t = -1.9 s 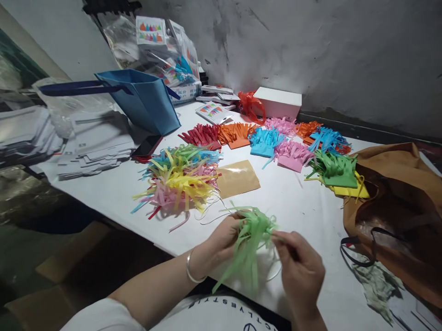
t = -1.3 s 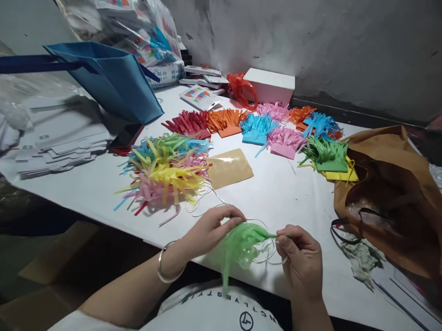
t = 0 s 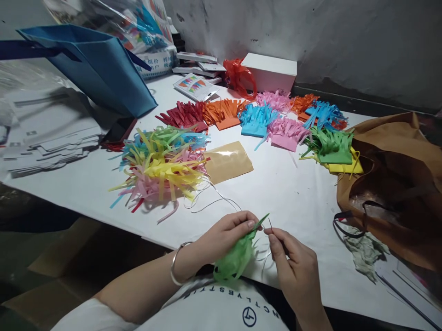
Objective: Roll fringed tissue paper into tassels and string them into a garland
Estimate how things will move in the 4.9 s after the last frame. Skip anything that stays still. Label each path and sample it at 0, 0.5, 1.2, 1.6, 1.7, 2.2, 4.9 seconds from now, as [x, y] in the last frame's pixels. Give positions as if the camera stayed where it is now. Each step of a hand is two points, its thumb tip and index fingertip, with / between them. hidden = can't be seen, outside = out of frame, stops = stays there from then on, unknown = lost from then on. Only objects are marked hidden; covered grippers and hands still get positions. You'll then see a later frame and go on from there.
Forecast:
green paper tassel: [237, 256] [233, 254] [241, 254] [241, 252] [241, 252] [244, 258] [247, 227]
yellow paper tassel: [169, 174] [169, 174] [169, 174] [169, 174] [169, 174] [169, 174] [167, 161]
metal needle: [270, 223] [266, 225] [278, 215] [267, 226] [267, 226] [267, 237] hidden
left hand: [259, 223]/[259, 234] [255, 216]/[250, 229] [261, 226]/[260, 229] [260, 224]/[257, 227] [259, 224]/[257, 227] [255, 235]/[263, 235] [153, 188]/[167, 184]
right hand: [272, 239]/[263, 234] [270, 240]/[261, 236] [273, 228]/[267, 225] [271, 236]/[263, 240] [271, 236]/[264, 240] [262, 235]/[260, 225] unknown

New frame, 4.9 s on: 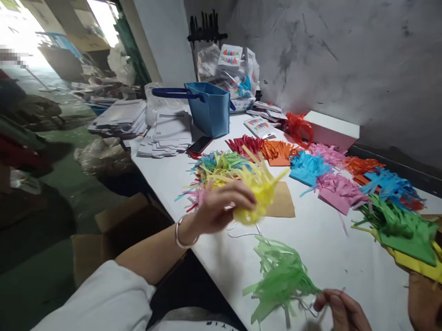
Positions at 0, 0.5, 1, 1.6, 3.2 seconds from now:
yellow paper tassel: [256, 191] [288, 272] [282, 292] [282, 300] [279, 274]
pink paper tassel: [200, 197] [200, 197] [200, 197] [200, 197] [250, 248]
metal needle: hidden hidden [318, 281] [312, 284] [299, 292]
left hand: [244, 210]/[254, 211] [270, 262]/[284, 273] [303, 273]/[300, 268] [304, 279]/[299, 275] [277, 271]/[277, 265]

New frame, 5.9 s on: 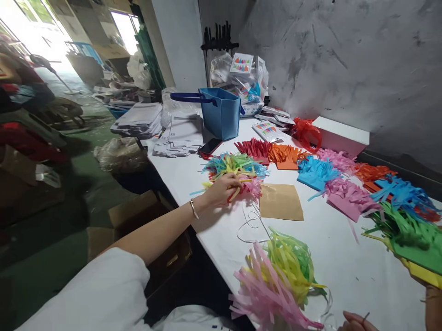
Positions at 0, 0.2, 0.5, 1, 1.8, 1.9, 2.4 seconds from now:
red paper tassel: hidden hidden hidden hidden [280, 275] [278, 276] outside
yellow paper tassel: [233, 182] [242, 187] [257, 215] [250, 229] [244, 214] [238, 202] [238, 202]
left hand: [237, 186]/[242, 189] [246, 185]/[251, 187] [263, 212]/[268, 213] [254, 220]/[260, 219] [253, 260]/[267, 252] outside outside

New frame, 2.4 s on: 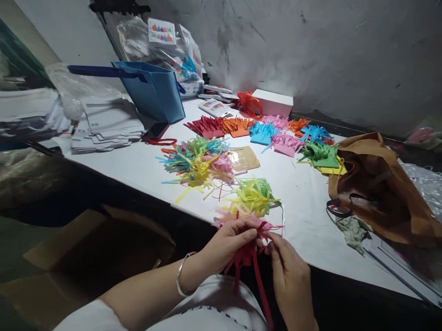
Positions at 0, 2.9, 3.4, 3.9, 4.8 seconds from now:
red paper tassel: [247, 253] [270, 180] stops
blue paper tassel: hidden [202, 138] [210, 135] [221, 131] [238, 196]
left hand: [259, 232]/[262, 237] [179, 140]/[189, 140] [227, 132]/[226, 129] [220, 124]/[222, 126] [232, 184]/[233, 192]

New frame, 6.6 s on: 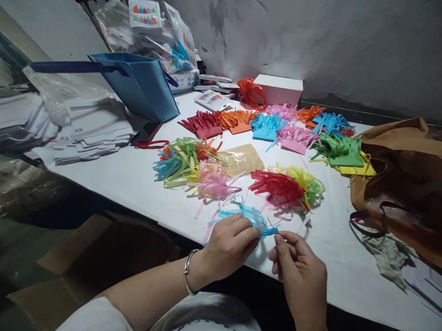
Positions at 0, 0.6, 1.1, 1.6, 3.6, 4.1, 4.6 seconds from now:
blue paper tassel: [247, 222] [252, 241] [292, 230] stops
orange paper tassel: [207, 150] [207, 150] [209, 149] [241, 235] [249, 218] [272, 210] [272, 210]
yellow paper tassel: [190, 175] [190, 175] [190, 175] [190, 175] hidden [198, 182] [161, 128]
pink paper tassel: [214, 182] [214, 182] [214, 182] [214, 182] [205, 172] [154, 177] [154, 177]
left hand: [260, 234]/[260, 240] [257, 239]/[262, 229] [228, 119]/[227, 120] [255, 202]/[255, 202] [213, 178]/[215, 180] [205, 169]/[208, 172] [144, 93]/[145, 82]

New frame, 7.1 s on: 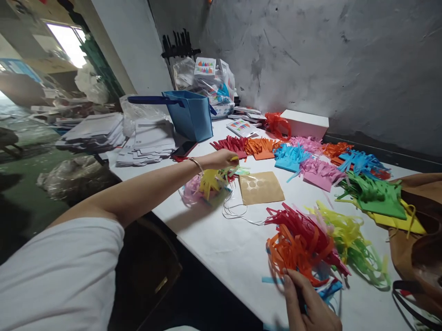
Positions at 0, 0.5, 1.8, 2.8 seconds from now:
yellow paper tassel: [211, 180] [205, 190] [235, 315] [240, 320]
green paper tassel: [228, 177] [225, 181] [260, 290] [261, 294]
left hand: [235, 165]/[236, 168] [231, 172]/[236, 176] [276, 256]/[279, 262] [274, 260]/[277, 258]

